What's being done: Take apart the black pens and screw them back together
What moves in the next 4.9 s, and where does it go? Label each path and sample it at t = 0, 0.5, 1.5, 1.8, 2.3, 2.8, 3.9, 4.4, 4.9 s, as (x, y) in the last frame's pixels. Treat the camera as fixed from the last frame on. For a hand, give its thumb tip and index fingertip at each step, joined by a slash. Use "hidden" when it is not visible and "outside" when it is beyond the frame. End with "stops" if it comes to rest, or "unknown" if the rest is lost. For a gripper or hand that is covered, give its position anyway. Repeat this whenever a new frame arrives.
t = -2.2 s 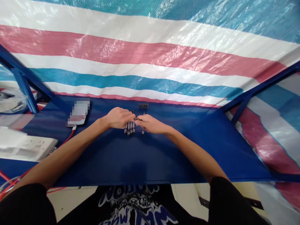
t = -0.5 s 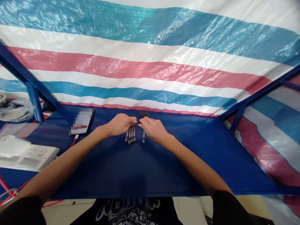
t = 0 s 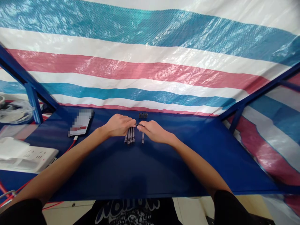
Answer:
black pen: (136, 124) (136, 123) (137, 125) (136, 128) (136, 127) (135, 127) (134, 127) (135, 124) (122, 121)
left hand: (132, 124)/(131, 126) (129, 123)/(130, 124) (133, 124)/(131, 128) (132, 127)/(131, 130) (132, 127)/(131, 128) (133, 127)/(130, 128) (132, 126)/(129, 127) (128, 121)/(127, 122) (122, 123)/(122, 124)
right hand: (137, 127)/(141, 132) (141, 125)/(143, 129) (139, 127)/(140, 126) (137, 131)/(141, 130) (138, 126)/(142, 134) (138, 128)/(145, 136) (136, 130)/(144, 135) (142, 125)/(152, 132) (156, 112)/(155, 116)

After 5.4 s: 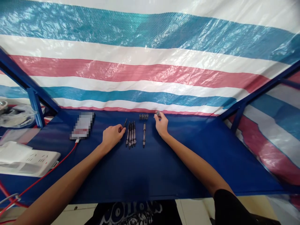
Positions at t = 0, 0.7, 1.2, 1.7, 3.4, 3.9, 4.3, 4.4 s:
black pen: (124, 127) (125, 132) (127, 134) (129, 134) stops
small gray pen cap: (158, 115) (151, 116) stops
right hand: (156, 114)/(155, 112) (151, 118)/(149, 115) (151, 119)/(149, 115) (153, 117)/(152, 116) (144, 126)/(146, 130) stops

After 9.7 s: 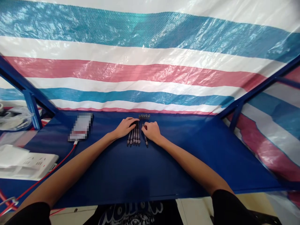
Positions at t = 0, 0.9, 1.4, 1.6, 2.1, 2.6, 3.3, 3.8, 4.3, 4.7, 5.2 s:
left hand: (136, 124)/(140, 120) (132, 124)/(139, 121) (130, 123)/(137, 119) (129, 125)/(137, 119) (129, 125)/(137, 120) (129, 125)/(137, 120) (128, 129)/(140, 123) (124, 132)/(137, 122) (132, 140)/(139, 124) (132, 133)/(137, 121) (126, 130)/(137, 119)

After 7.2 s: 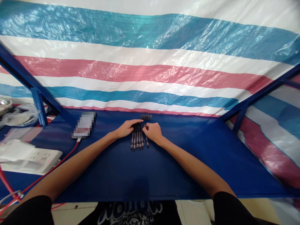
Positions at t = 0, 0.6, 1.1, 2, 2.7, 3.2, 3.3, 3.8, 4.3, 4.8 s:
black pen: (147, 137) (147, 137) (146, 137) (150, 129) (141, 124) (139, 127) (139, 127) (140, 127) (140, 127) (140, 129)
left hand: (130, 129)/(143, 121) (129, 130)/(144, 120) (130, 123)/(138, 120) (134, 124)/(140, 122) (136, 124)/(137, 124) (134, 126)/(137, 126) (135, 126)/(137, 126) (136, 128)/(138, 126) stops
right hand: (145, 126)/(146, 130) (144, 126)/(146, 130) (143, 126)/(146, 128) (151, 117)/(151, 122) (143, 124)/(141, 124) (142, 126)/(144, 129) (142, 126)/(144, 130) (142, 129)/(144, 129) stops

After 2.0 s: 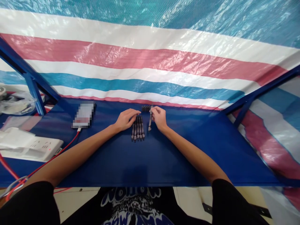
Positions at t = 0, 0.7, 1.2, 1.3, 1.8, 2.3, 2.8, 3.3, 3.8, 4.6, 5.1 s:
black pen: (150, 120) (142, 115) (140, 117) stops
left hand: (135, 115)/(141, 113) (136, 115)/(138, 114) (135, 116)/(137, 117) (135, 117)/(138, 117) (137, 118)/(139, 117) (137, 119)/(139, 118) (135, 119)/(139, 118) (135, 121)/(140, 119) stops
right hand: (152, 107)/(152, 113) (144, 115)/(142, 114) (143, 117)/(145, 120) (143, 117)/(145, 120) (143, 120)/(145, 120) (143, 119)/(144, 121) (142, 120)/(144, 122) (143, 121)/(145, 123) (145, 122)/(144, 122) (146, 121)/(145, 122) (141, 122)/(145, 122)

